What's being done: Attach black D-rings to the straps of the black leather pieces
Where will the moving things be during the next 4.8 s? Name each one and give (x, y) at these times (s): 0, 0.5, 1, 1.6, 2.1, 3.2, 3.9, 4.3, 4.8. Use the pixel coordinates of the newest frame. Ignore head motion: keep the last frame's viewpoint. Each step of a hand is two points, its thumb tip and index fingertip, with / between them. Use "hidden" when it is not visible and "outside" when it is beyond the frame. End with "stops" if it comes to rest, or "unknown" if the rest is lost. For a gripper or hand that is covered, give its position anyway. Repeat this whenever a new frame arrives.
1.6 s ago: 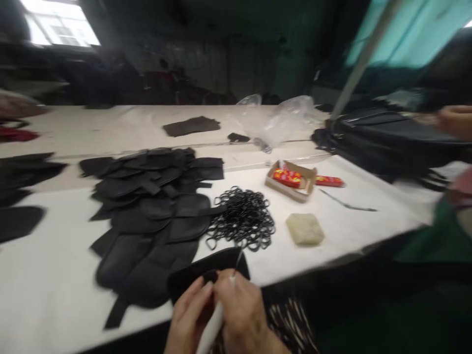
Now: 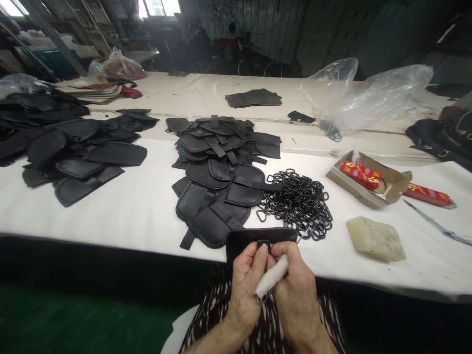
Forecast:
awl with white handle: (273, 275) (304, 270) (302, 259) (306, 263) (308, 271) (292, 305) (273, 306) (270, 308) (285, 316)
black leather piece with strap: (261, 244) (260, 245) (264, 252) (264, 259) (267, 264) (264, 252) stops
left hand: (267, 246)/(268, 262) (261, 241)/(270, 253) (263, 250)/(267, 262) (260, 257)/(266, 269) (257, 259)/(266, 270) (270, 253)/(272, 266) stops
right hand: (271, 255)/(272, 262) (293, 253)/(296, 258) (288, 239)/(299, 249) (288, 244)/(302, 256) (291, 250)/(305, 263) (283, 276)/(284, 288) (278, 281)/(269, 292) (276, 281)/(267, 286) (278, 286)/(279, 295)

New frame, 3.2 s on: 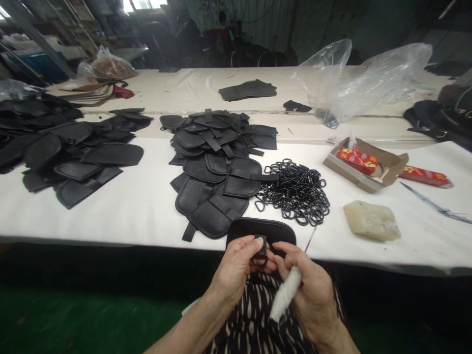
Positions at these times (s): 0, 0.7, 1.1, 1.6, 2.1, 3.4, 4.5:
awl with white handle: (289, 285) (272, 287) (268, 289) (283, 294) (425, 295) (450, 282) (315, 268)
black leather piece with strap: (261, 239) (261, 238) (261, 237) (262, 237) (261, 225) (263, 226) (264, 230)
left hand: (267, 239)/(270, 251) (268, 238)/(266, 251) (265, 237)/(265, 251) (266, 237)/(266, 249) (269, 227)/(270, 229) (265, 229)/(271, 229) (264, 228)/(275, 234)
right hand: (280, 259)/(281, 271) (276, 265)/(268, 275) (273, 265)/(266, 270) (275, 269)/(276, 276) (385, 259)/(369, 251) (395, 244)/(386, 257) (284, 244)/(283, 251)

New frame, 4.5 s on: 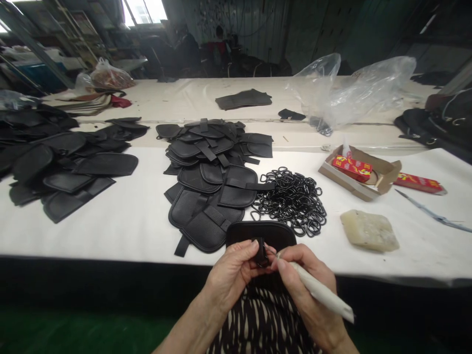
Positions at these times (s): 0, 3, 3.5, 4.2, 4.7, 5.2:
awl with white handle: (313, 287) hidden hidden (346, 301) (254, 234) (251, 225)
black leather piece with strap: (261, 243) (105, 128) stops
black leather piece with strap: (209, 228) (209, 228) (214, 234) (220, 238) (216, 243) (214, 255)
left hand: (260, 242)/(271, 249) (154, 195)/(159, 196) (211, 230)/(226, 223) (235, 237)/(243, 233) (234, 237)/(232, 238) (229, 231)/(231, 234)

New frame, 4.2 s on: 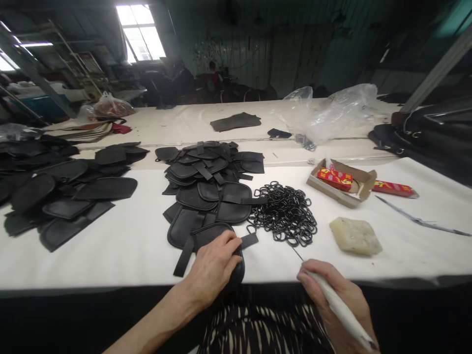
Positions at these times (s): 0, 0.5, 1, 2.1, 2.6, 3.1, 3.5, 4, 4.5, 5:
awl with white handle: (336, 303) (252, 248) (249, 239) (290, 247) (288, 248) (290, 254) (281, 268) (281, 269) (283, 269) (265, 304)
black leather piece with strap: (220, 254) (216, 260) (214, 271) (245, 279) (241, 280) (236, 288) (236, 282) (240, 277) (233, 269) (240, 259)
black D-ring: hidden hidden hidden (268, 241) (268, 247) (263, 264) (254, 267) (246, 253) (251, 256) (243, 270)
left hand: (234, 252)/(242, 247) (233, 252)/(231, 253) (228, 246)/(230, 249) (255, 251)/(259, 252) (254, 256)/(259, 256) (249, 268)/(256, 270) (249, 267)/(255, 272) (249, 255)/(247, 251) (253, 260)/(252, 254) (244, 254)/(258, 273)
right hand: (299, 275)/(300, 271) (253, 235)/(250, 241) (249, 235)/(245, 239) (275, 240)/(277, 241) (275, 248)/(275, 247) (266, 261)/(271, 256) (255, 264)/(265, 263) (259, 255)/(268, 257) (261, 254)/(272, 258) (257, 276)/(252, 297)

